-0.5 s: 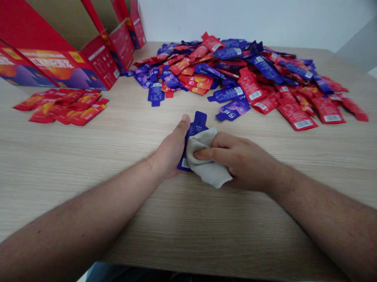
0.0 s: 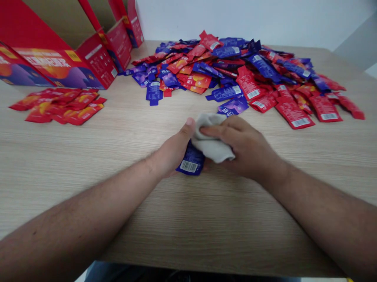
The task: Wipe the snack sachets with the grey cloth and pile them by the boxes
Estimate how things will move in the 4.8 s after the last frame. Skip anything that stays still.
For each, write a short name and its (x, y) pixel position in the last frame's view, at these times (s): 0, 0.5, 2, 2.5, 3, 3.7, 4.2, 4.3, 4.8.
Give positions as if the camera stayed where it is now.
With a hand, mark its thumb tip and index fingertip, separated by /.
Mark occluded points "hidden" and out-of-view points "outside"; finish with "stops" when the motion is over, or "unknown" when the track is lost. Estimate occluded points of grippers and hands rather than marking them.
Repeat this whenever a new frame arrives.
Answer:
light grey cloth: (211, 139) (197, 166) (215, 131) (227, 126) (238, 130) (235, 128) stops
blue snack sachet: (191, 137) (191, 136) outside stops
blue snack sachet: (154, 93) (154, 93) (154, 93) (154, 93) (154, 93) (167, 140) (181, 165) (182, 166) (186, 171)
right hand: (206, 155)/(197, 133) (202, 176)/(184, 166) (216, 139)/(208, 128) (222, 127)/(217, 119) (235, 132)/(231, 119) (232, 131)/(226, 120) (232, 131)/(227, 120) (231, 131)/(227, 121) (231, 134)/(224, 123)

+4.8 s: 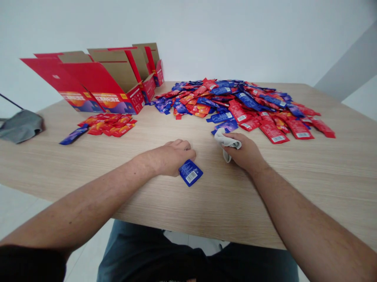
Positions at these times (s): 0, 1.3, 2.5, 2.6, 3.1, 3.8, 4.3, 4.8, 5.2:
light grey cloth: (226, 143) (225, 143) (235, 141) (236, 141) (226, 140) (208, 145) (205, 153) (211, 141) (211, 141)
blue snack sachet: (190, 172) (197, 168) (196, 146) (196, 147) (196, 148) (197, 153) (194, 160) (197, 152) (197, 152)
left hand: (177, 171)/(190, 162) (184, 161)/(190, 163) (197, 141)/(202, 142) (194, 138)/(204, 139) (189, 134)/(206, 139) (192, 135)/(211, 141) (191, 134)/(212, 140) (190, 134)/(213, 144) (190, 134)/(213, 143)

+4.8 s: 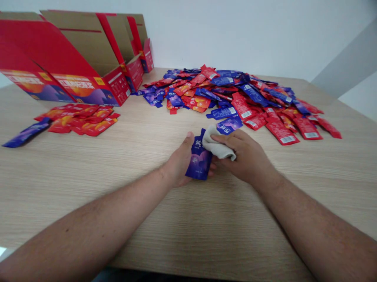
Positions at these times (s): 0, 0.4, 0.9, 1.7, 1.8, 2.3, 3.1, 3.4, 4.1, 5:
light grey cloth: (217, 143) (217, 143) (210, 155) (214, 148) (216, 145) (210, 155) (215, 147) (210, 153) stops
blue snack sachet: (200, 157) (200, 158) (197, 165) (198, 159) (199, 158) (197, 166) (199, 159) (197, 165) (198, 166) (199, 170)
right hand: (216, 157)/(206, 140) (216, 157)/(207, 140) (212, 162)/(202, 145) (213, 161)/(204, 143) (215, 158)/(206, 141) (213, 162)/(203, 145) (215, 161)/(207, 145) (213, 163)/(202, 148) (214, 161)/(203, 145) (216, 159)/(204, 141)

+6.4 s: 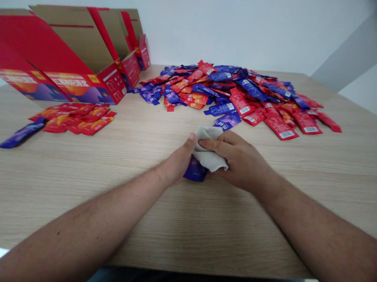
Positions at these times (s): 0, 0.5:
light grey cloth: (209, 149) (216, 138)
blue snack sachet: (196, 167) (199, 156)

